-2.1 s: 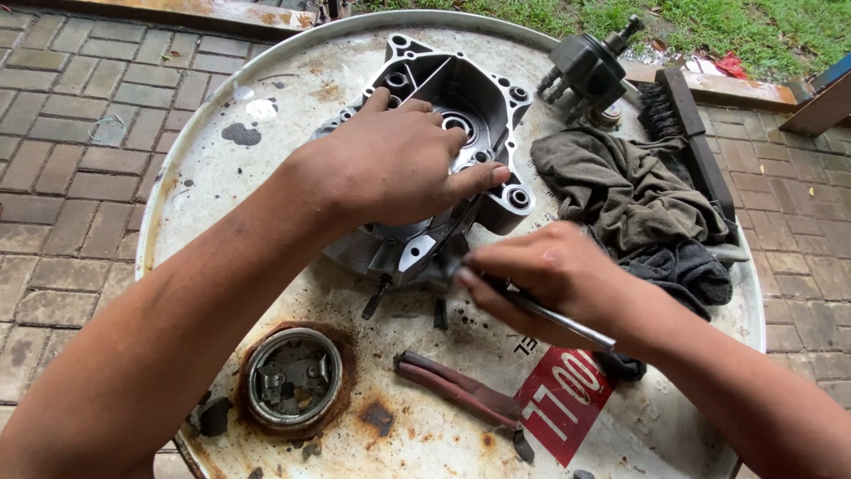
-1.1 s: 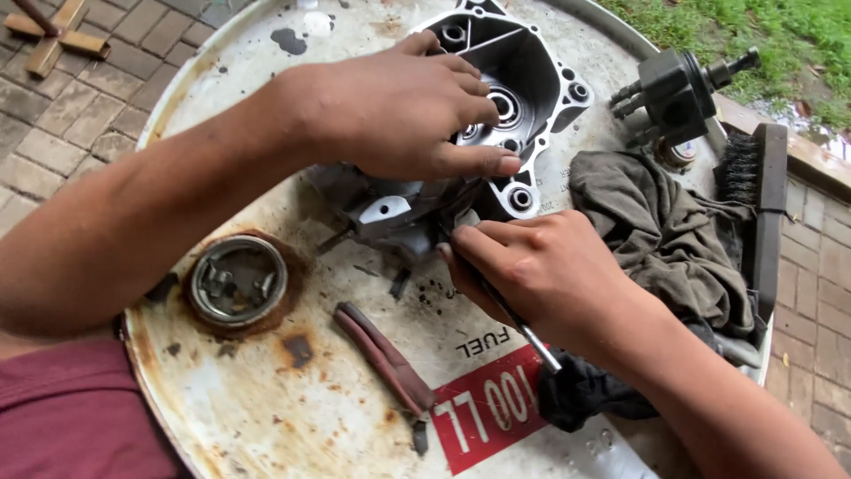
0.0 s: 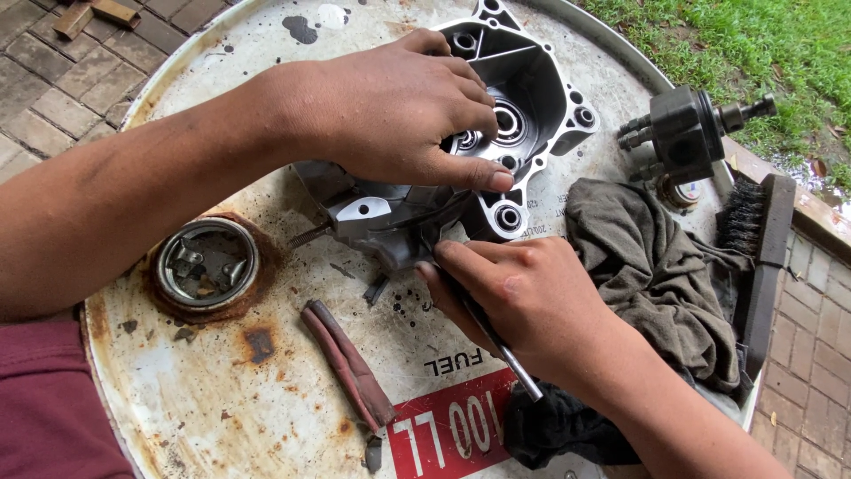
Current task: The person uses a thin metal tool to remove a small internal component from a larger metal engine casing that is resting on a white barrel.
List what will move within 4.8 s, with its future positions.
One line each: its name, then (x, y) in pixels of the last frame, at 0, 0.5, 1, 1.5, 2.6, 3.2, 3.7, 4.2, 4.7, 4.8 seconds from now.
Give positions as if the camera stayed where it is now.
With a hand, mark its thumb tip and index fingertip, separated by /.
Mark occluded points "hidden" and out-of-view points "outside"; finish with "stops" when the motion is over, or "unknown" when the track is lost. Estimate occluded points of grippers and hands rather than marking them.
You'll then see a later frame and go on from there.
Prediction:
thin metal rod tool: (485, 326) (473, 326) (476, 306) (470, 326) (512, 322) (492, 322) (492, 318) (507, 305) (516, 303) (488, 320)
left hand: (503, 197)/(483, 135) (506, 193)/(480, 140) (514, 180)/(484, 136) (548, 184)/(529, 139) (535, 187)/(518, 144) (533, 187)/(526, 144) (531, 190)/(521, 147) stops
right hand: (425, 268)/(464, 290) (428, 263)/(455, 285) (433, 240)/(454, 271) (436, 260)/(476, 286) (448, 261)/(473, 300) (448, 264)/(476, 301) (451, 258)/(477, 292) (469, 246)/(501, 287) (467, 245)/(493, 286) (447, 257)/(468, 294)

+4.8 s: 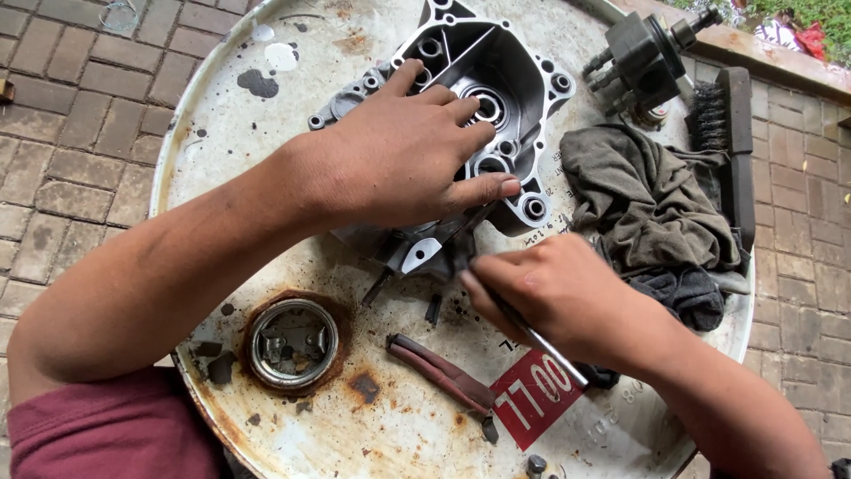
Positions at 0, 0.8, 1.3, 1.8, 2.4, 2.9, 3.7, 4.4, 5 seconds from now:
thin metal rod tool: (521, 323) (543, 297) (536, 301) (525, 319) (518, 317) (531, 303) (536, 298) (530, 304) (536, 296)
right hand: (465, 281)/(494, 303) (481, 257)/(513, 286) (475, 265)/(510, 288) (468, 279)/(501, 298) (468, 275)/(489, 302) (474, 261)/(511, 290) (478, 263)/(514, 286) (475, 257)/(509, 283) (479, 256)/(510, 279)

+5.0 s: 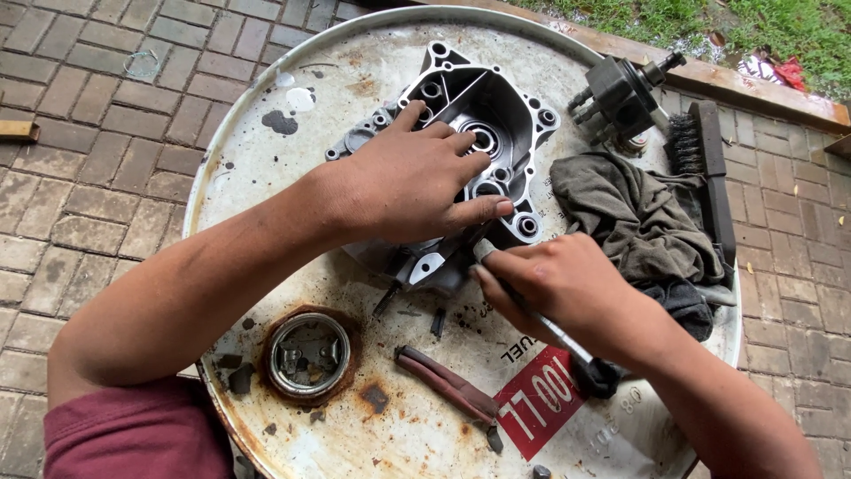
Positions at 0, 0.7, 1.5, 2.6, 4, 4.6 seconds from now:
thin metal rod tool: (529, 311) (521, 323) (518, 329) (514, 324) (521, 314) (525, 316)
right hand: (475, 274)/(505, 296) (470, 284)/(499, 309) (466, 292)/(499, 314) (468, 283)/(504, 308) (473, 270)/(498, 295) (471, 276)/(503, 305)

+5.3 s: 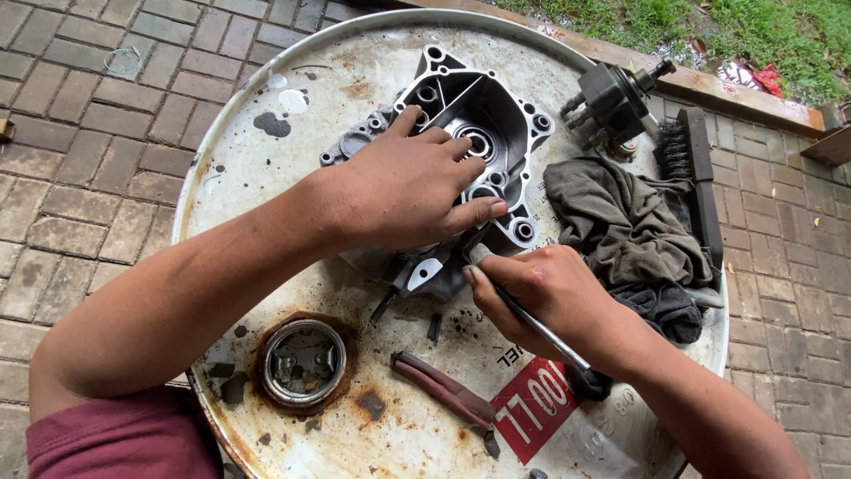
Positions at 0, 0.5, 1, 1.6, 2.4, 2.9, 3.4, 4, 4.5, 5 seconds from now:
thin metal rod tool: (523, 313) (524, 307) (526, 311) (523, 313) (526, 328) (528, 309) (520, 330) (523, 325) (526, 319) (534, 304)
right hand: (472, 276)/(505, 302) (474, 272)/(501, 298) (474, 277)/(509, 299) (474, 274)/(497, 298) (471, 285)/(502, 309) (476, 273)/(493, 294) (465, 296)/(480, 315) (470, 285)/(497, 304) (475, 281)/(506, 301) (479, 272)/(507, 289)

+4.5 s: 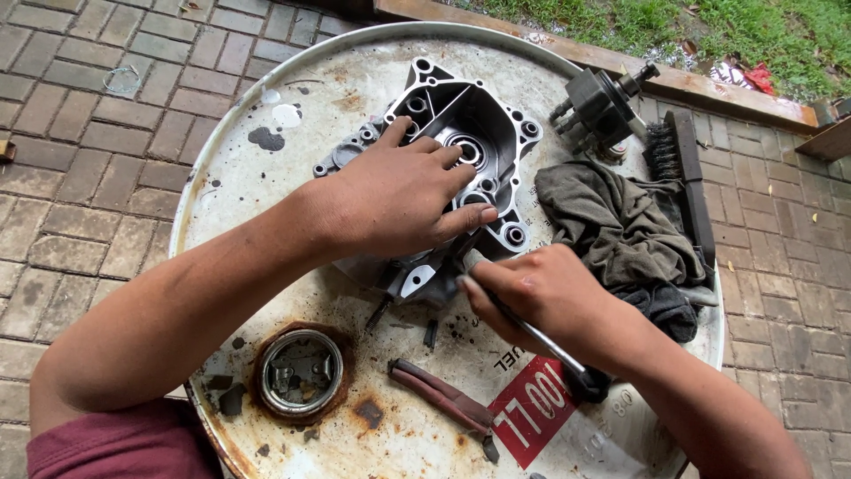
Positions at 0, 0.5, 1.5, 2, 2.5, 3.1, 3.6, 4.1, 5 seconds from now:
thin metal rod tool: (517, 321) (524, 306) (507, 329) (507, 324) (512, 321) (514, 318) (515, 318) (516, 318) (499, 326)
right hand: (466, 285)/(497, 304) (470, 276)/(499, 292) (461, 282)/(486, 301) (462, 283)/(487, 300) (464, 283)/(496, 304) (465, 282)/(489, 301) (466, 282)/(493, 302) (471, 270)/(494, 294) (459, 275)/(486, 287)

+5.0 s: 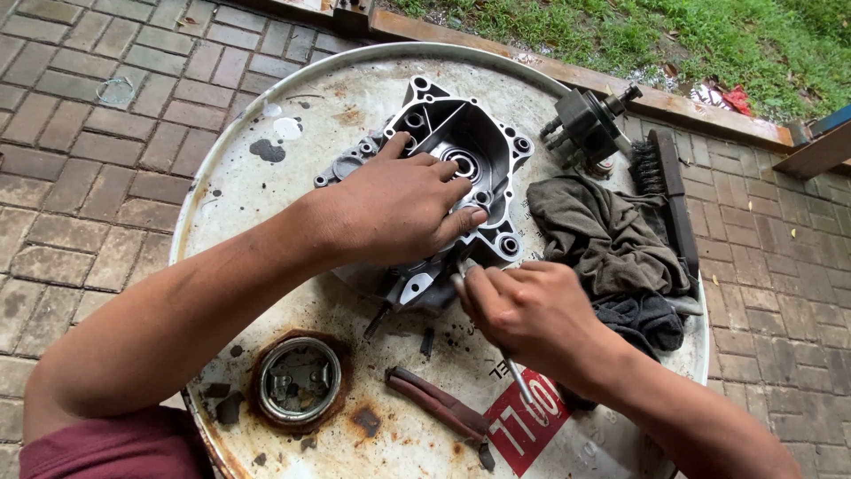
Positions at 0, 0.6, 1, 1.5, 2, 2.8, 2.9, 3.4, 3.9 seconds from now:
thin metal rod tool: (495, 334) (496, 336) (506, 333) (500, 354) (493, 323) (485, 341) (491, 337) (490, 336) (501, 330)

